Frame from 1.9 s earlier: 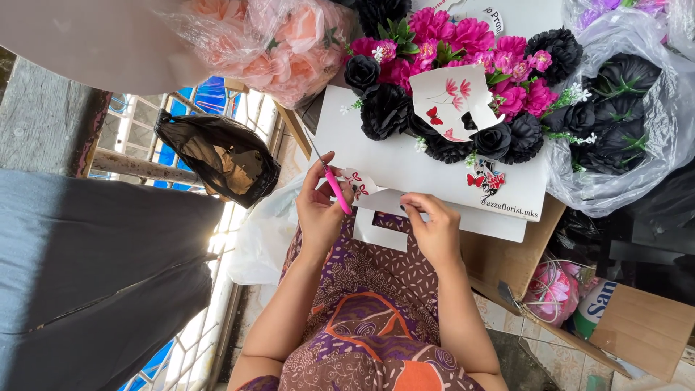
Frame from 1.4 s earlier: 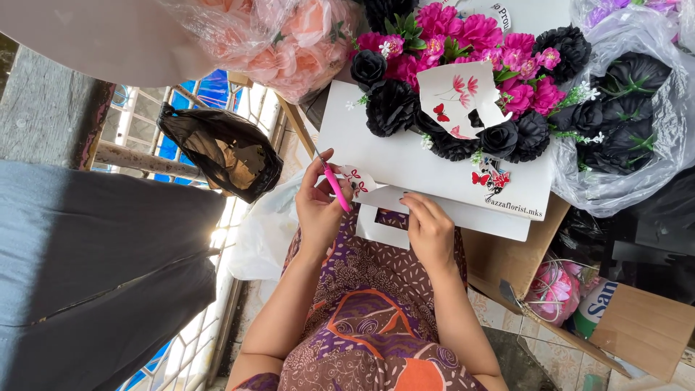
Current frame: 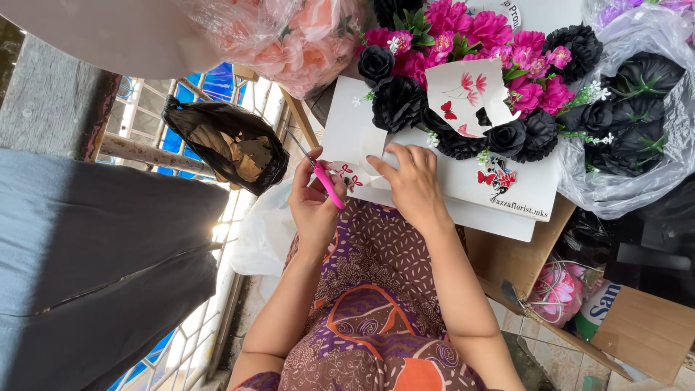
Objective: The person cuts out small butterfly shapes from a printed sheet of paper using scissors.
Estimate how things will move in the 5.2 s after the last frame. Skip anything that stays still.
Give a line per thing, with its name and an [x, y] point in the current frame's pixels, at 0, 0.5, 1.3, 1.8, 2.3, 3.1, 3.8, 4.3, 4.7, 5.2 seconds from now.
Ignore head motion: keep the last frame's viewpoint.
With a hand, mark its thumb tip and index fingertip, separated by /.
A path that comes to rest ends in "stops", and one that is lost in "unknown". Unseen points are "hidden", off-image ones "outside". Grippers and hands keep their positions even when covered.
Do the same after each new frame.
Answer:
pink-handled scissors: [323, 176] [321, 175] [323, 174] [318, 174] [364, 177] [388, 223] stops
small paper piece printed with red butterflies: [349, 177] [347, 176] [348, 173] [343, 170] [391, 174] [426, 170] [415, 177] stops
left hand: [341, 180]/[320, 150] [340, 178]/[319, 149] [344, 178]/[321, 148] [336, 175]/[313, 146] [385, 185]/[366, 146] [388, 251]/[399, 196] [378, 249]/[402, 207] stops
right hand: [397, 175]/[372, 158] [393, 165]/[385, 154] [397, 202]/[397, 201] [399, 163]/[395, 160] [410, 186]/[409, 177] [427, 196]/[435, 179] [421, 199]/[426, 182] [419, 201]/[426, 180] stops

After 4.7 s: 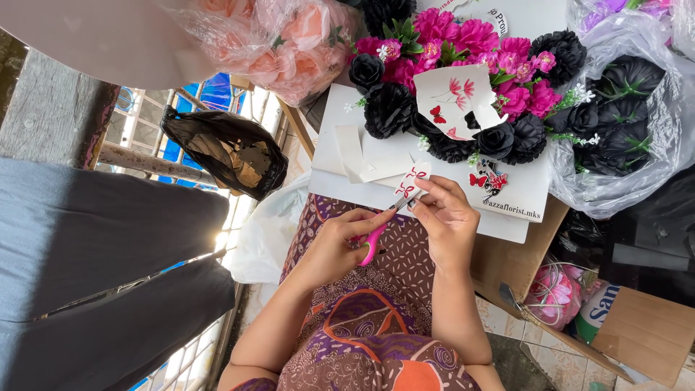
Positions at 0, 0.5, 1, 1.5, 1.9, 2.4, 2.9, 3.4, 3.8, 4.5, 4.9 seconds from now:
small paper piece printed with red butterflies: [412, 181] [409, 181] [408, 174] [412, 175] [412, 175] [411, 175] [406, 177] [405, 182] [402, 190] [404, 199] [408, 195]
left hand: [372, 251]/[396, 211] [372, 250]/[393, 209] [369, 248]/[391, 203] [375, 246]/[395, 201] [375, 245]/[396, 200] [377, 242]/[396, 197] [376, 239]/[383, 193] [369, 238]/[383, 195] [373, 243]/[383, 201] [363, 247]/[384, 210] [369, 246]/[389, 208]

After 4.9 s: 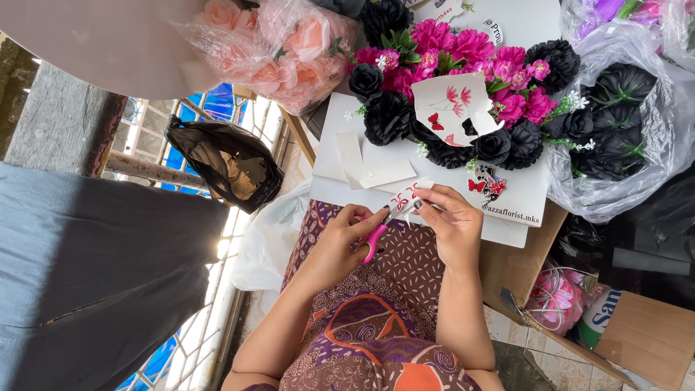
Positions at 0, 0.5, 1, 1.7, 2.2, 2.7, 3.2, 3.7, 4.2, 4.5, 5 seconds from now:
right hand: [419, 206]/[418, 190] [416, 201]/[424, 179] [411, 204]/[420, 182] [411, 203]/[418, 182] [408, 201]/[418, 178] [410, 205]/[415, 193] [415, 203]/[438, 198] [416, 200]/[439, 197] [413, 199]/[436, 197] [418, 201]/[434, 194] [414, 202]/[431, 199]

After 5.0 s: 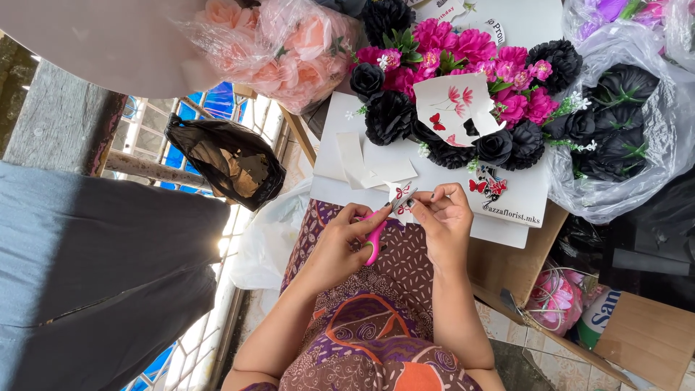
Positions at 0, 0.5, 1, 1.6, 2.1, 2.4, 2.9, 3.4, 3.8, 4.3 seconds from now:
right hand: [416, 203]/[433, 200] [409, 206]/[427, 202] [411, 205]/[428, 201] [409, 205]/[427, 204] [407, 204]/[424, 206] [409, 203]/[427, 203] [413, 207]/[441, 197] [414, 212]/[442, 197] [402, 212]/[428, 193] [409, 203]/[432, 190]

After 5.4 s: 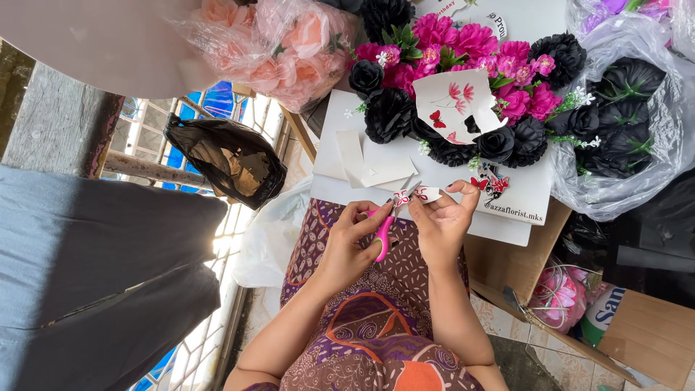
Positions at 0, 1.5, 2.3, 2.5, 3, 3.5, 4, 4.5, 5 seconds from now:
pink-handled scissors: [387, 223] [379, 223] [385, 225] [384, 225] [384, 225] [382, 234] [375, 235] [349, 193] [364, 156]
small paper piece printed with red butterflies: [412, 195] [395, 200] [395, 202] [395, 202] [394, 205] [395, 219] [395, 219] [372, 219] [382, 171]
small red butterfly cutout: hidden hidden hidden hidden hidden hidden hidden [378, 196] [426, 187]
left hand: [378, 241]/[392, 205] [368, 244]/[386, 204] [377, 245]/[393, 206] [378, 245]/[393, 207] [377, 244]/[393, 208] [368, 256]/[394, 221] [357, 258]/[385, 221] [363, 204]/[344, 171] [366, 171]/[358, 131]
right hand: [413, 200]/[448, 188] [410, 203]/[413, 194] [414, 201]/[430, 187] [412, 201]/[429, 189] [412, 205]/[427, 197] [408, 220]/[398, 210] [407, 220]/[397, 203] [382, 212]/[382, 194] [432, 189]/[428, 180]

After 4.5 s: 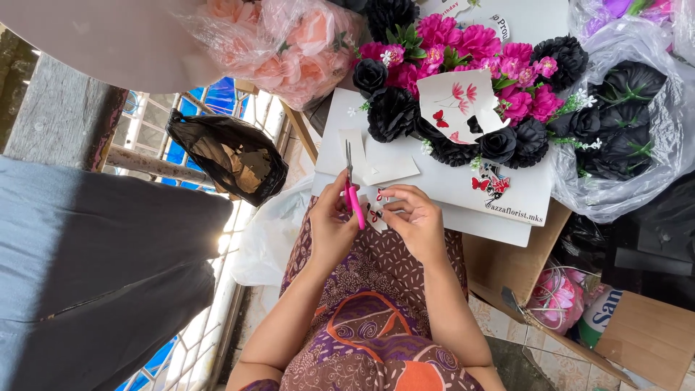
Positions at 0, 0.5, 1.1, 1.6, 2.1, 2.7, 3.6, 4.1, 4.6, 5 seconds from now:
pink-handled scissors: [352, 191] [368, 155] [386, 220] [388, 227] [383, 224] [380, 225] [381, 224] [384, 224] [385, 222] [379, 228]
small paper piece printed with red butterflies: [375, 218] [385, 170] [381, 164] stops
small red butterfly cutout: [381, 195] [429, 187] [427, 190] [419, 196] [414, 195] [414, 195] [415, 195] [410, 195] [409, 194] [411, 202]
left hand: [365, 203]/[348, 169] [369, 170]/[362, 129] [377, 242]/[391, 197] [376, 246]/[397, 210] [371, 245]/[395, 208] [366, 244]/[394, 209] [368, 244]/[393, 208] [373, 243]/[396, 206] [375, 240]/[395, 202] [370, 247]/[395, 213]
right hand: [385, 212]/[385, 193] [435, 189]/[431, 180] [436, 194]/[440, 182] [429, 198]/[451, 189] [426, 198]/[449, 187] [424, 197]/[448, 187] [424, 196]/[434, 191] [420, 198]/[441, 190] [419, 197]/[432, 190] [430, 202]/[436, 193]

